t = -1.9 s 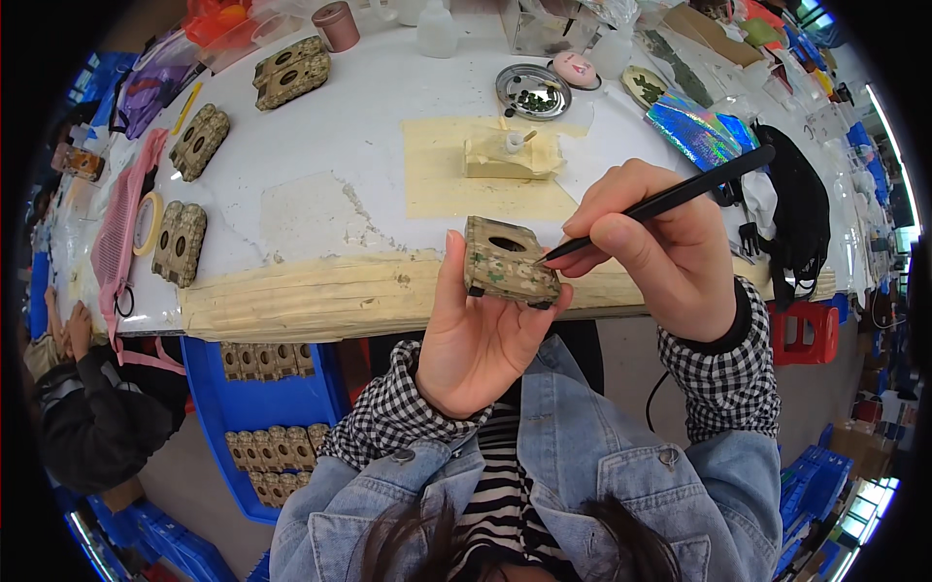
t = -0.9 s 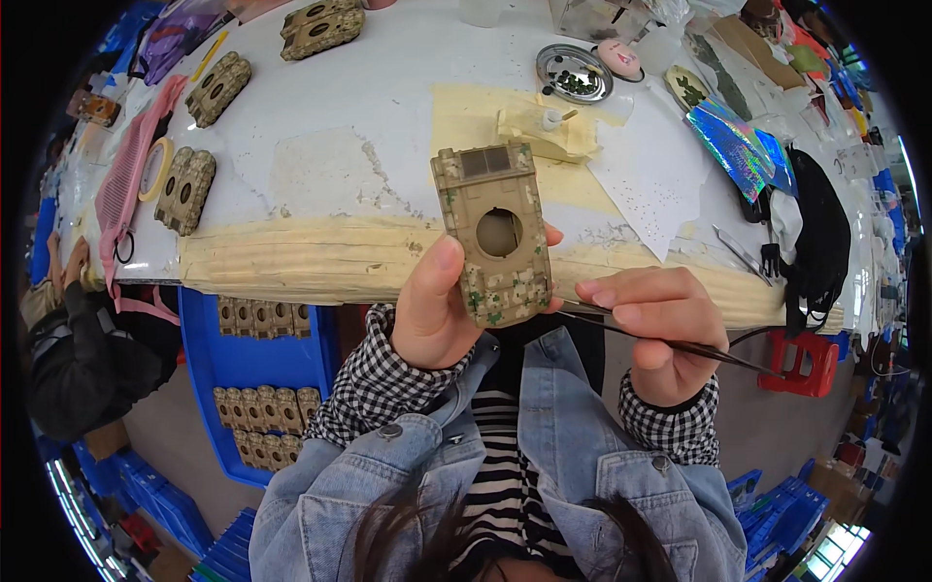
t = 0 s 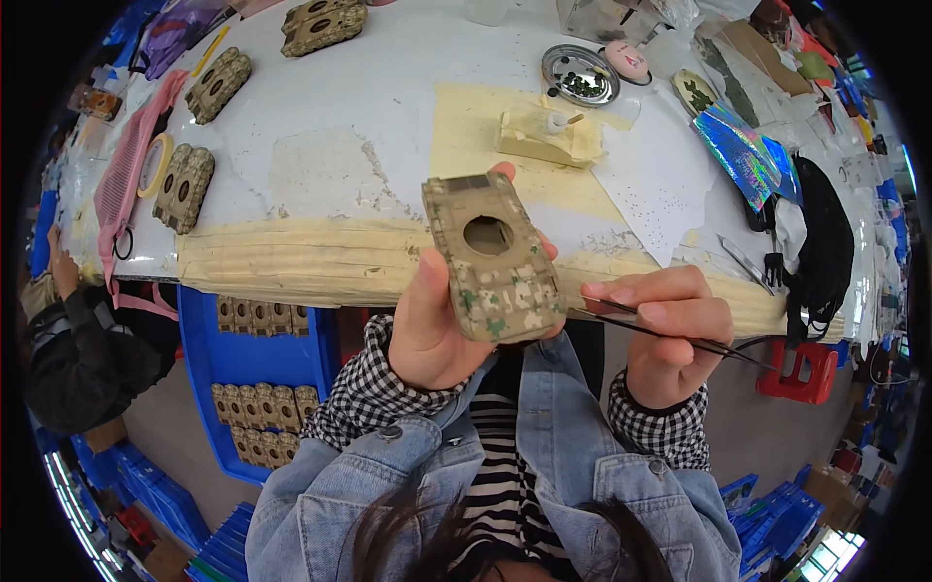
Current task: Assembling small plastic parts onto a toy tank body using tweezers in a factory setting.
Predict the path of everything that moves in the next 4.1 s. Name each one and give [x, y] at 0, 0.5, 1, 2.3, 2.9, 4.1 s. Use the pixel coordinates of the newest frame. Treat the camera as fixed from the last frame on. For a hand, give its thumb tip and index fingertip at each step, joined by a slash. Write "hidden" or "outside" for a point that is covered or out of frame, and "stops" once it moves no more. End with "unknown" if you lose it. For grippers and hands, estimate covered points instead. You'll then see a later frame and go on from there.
camouflage toy tank body: [492, 256] [502, 244] [504, 242] [502, 242] [498, 244] [465, 239]
black tweezers: [670, 336] [699, 322] [693, 315] [690, 310] [687, 308] [628, 166]
left hand: [390, 250]/[507, 176] [415, 222]/[515, 190] [419, 219]/[518, 194] [423, 217]/[522, 195] [419, 219]/[516, 196] [415, 207]/[517, 188]
right hand: [679, 368]/[643, 309] [709, 346]/[671, 289] [704, 332]/[665, 279] [696, 324]/[660, 277] [691, 323]/[655, 277] [588, 126]/[597, 114]

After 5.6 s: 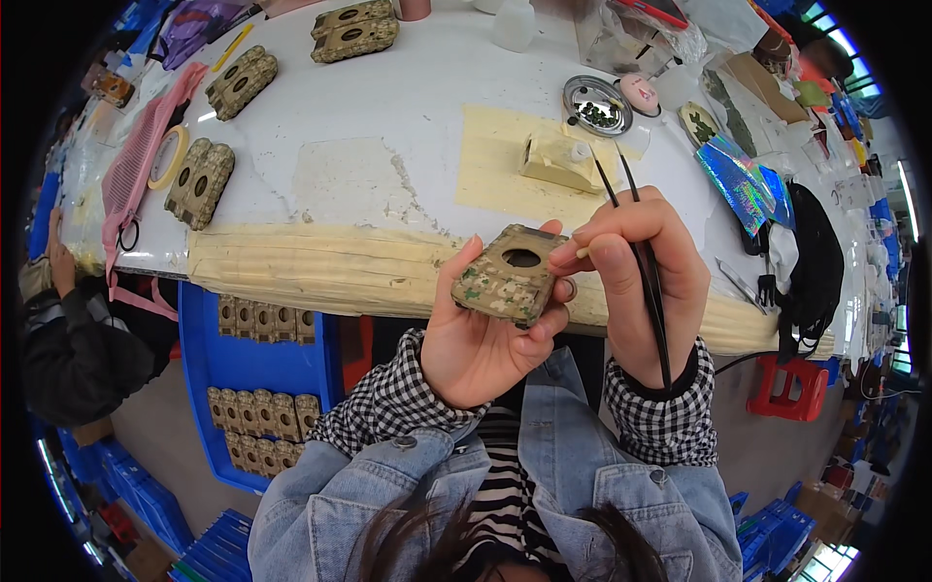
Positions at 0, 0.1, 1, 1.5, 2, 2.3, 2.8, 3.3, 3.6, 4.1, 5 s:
camouflage toy tank body: hidden hidden [505, 278] [546, 284] [600, 276] [600, 274] [595, 276] [596, 276] [596, 276] [592, 276] [560, 277]
black tweezers: [647, 276] [646, 276] [644, 194] [747, 276] [739, 252] [737, 251] [737, 251] [737, 251] [737, 251] [743, 251] [745, 273]
small wooden glue applicator stick: [580, 253] [579, 253] [598, 148] stops
right hand: [588, 239]/[588, 239] [588, 239]/[588, 239] [618, 155]/[629, 133] [720, 253]/[719, 236] [724, 237]/[701, 236] stops

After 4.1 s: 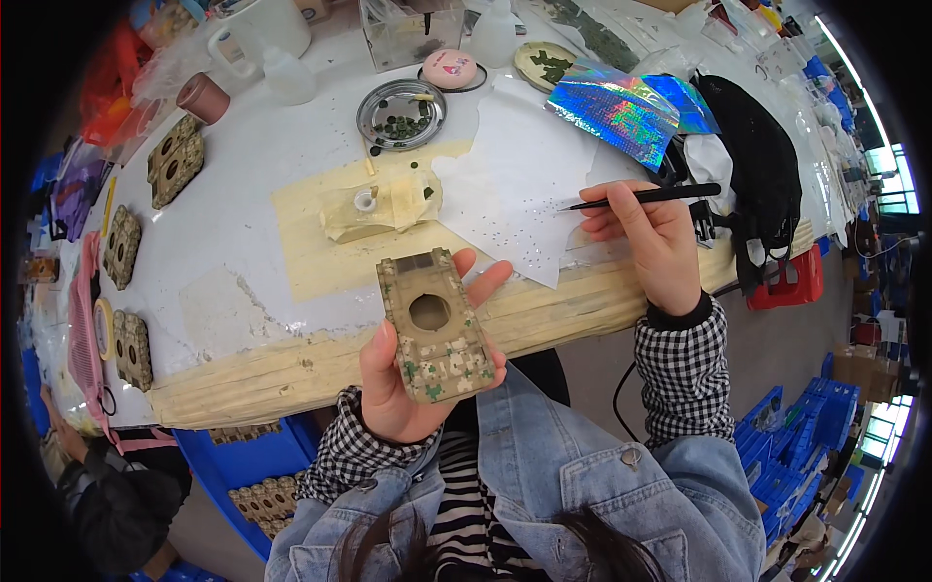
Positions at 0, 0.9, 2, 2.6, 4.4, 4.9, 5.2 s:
camouflage toy tank body: [434, 324] [405, 338] [407, 340] hidden [403, 343] [404, 342] [389, 340]
black tweezers: [642, 196] [549, 319] [544, 357] [541, 364] [536, 373] [527, 375] [528, 383]
left hand: [369, 313]/[451, 251] [337, 314]/[421, 275] [344, 313]/[433, 289] unknown
right hand: [617, 186]/[588, 197] [450, 370]/[438, 358] [435, 416]/[431, 379] [432, 425]/[428, 385] [430, 430]/[423, 383] [429, 427]/[417, 378] [465, 402]/[427, 359]

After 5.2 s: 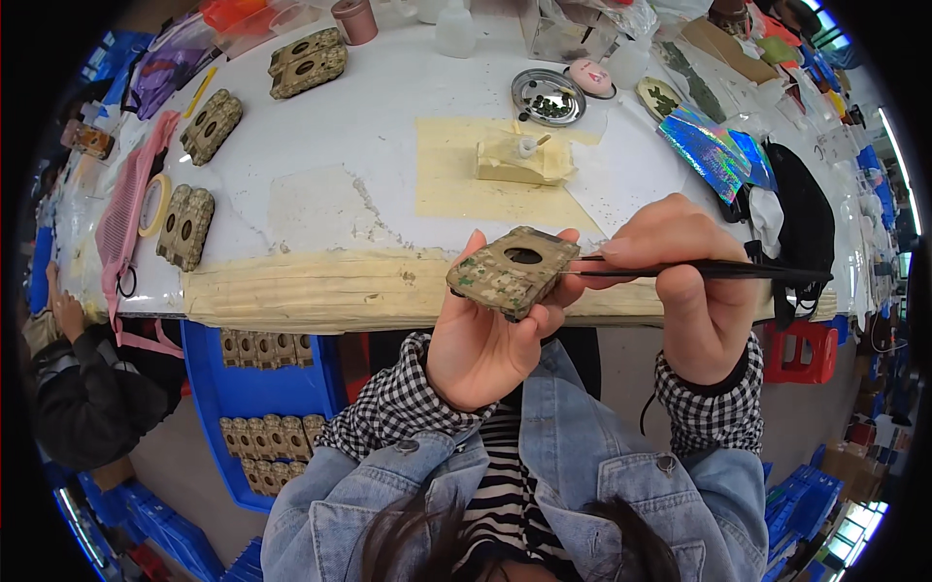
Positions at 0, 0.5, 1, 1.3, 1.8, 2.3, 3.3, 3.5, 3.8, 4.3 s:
camouflage toy tank body: [513, 269] [507, 264] [490, 263] [487, 264] [481, 260] [483, 257] [320, 336] [243, 380] [219, 415] [220, 403]
black tweezers: [699, 269] [674, 282] [673, 282] [650, 290] [644, 293] [641, 294] [710, 274] [717, 270] [707, 252] [690, 261]
left hand: [471, 235]/[567, 231] [471, 235]/[557, 228] [430, 244]/[473, 193] [452, 255]/[459, 181] [464, 269]/[455, 175] [454, 257]/[460, 174] [289, 401]/[314, 242] [236, 421]/[220, 333] [217, 415]/[210, 413] [229, 395]/[215, 410]
right hand: [652, 279]/[614, 252] [632, 285]/[594, 253] [647, 276]/[607, 259] [634, 286]/[587, 276] [625, 291]/[584, 277] [626, 295]/[582, 281] [732, 280]/[678, 247] [739, 272]/[684, 236] [731, 256]/[674, 221] [714, 268]/[654, 233]

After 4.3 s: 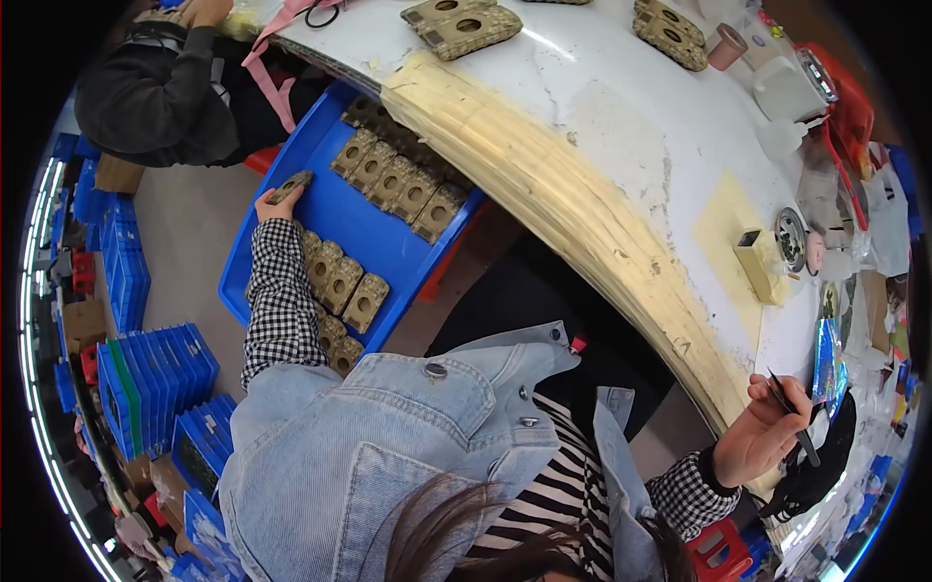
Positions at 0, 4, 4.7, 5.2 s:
camouflage toy tank body: [290, 186] [317, 177] stops
black tweezers: [792, 416] [786, 462] [791, 457] [794, 456]
right hand: [801, 431]/[787, 383] [790, 459]/[788, 423] [793, 455]/[792, 419] [798, 462]/[796, 419]

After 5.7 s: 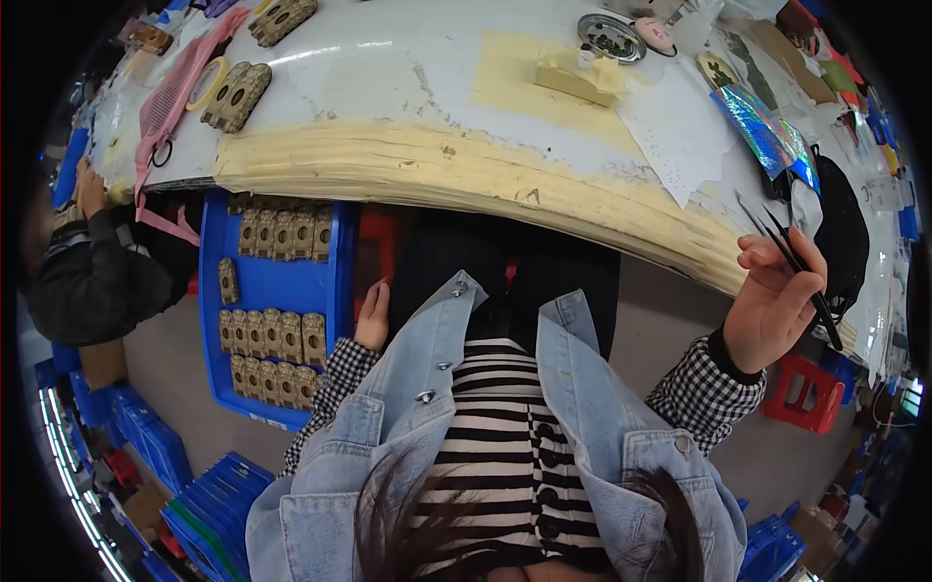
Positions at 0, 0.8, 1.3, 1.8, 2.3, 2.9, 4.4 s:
black tweezers: [795, 269] [846, 216] [826, 315] [814, 339] [787, 291] [679, 219] [648, 98]
camouflage toy tank body: [245, 97] [245, 97] [245, 97] [245, 97] [249, 96] [493, 169] [489, 128]
right hand: [824, 292]/[793, 228] [863, 235]/[830, 187] [842, 354]/[834, 279] [833, 341]/[813, 289] [813, 307]/[777, 254] [595, 275]/[662, 217] [613, 72]/[625, 59]

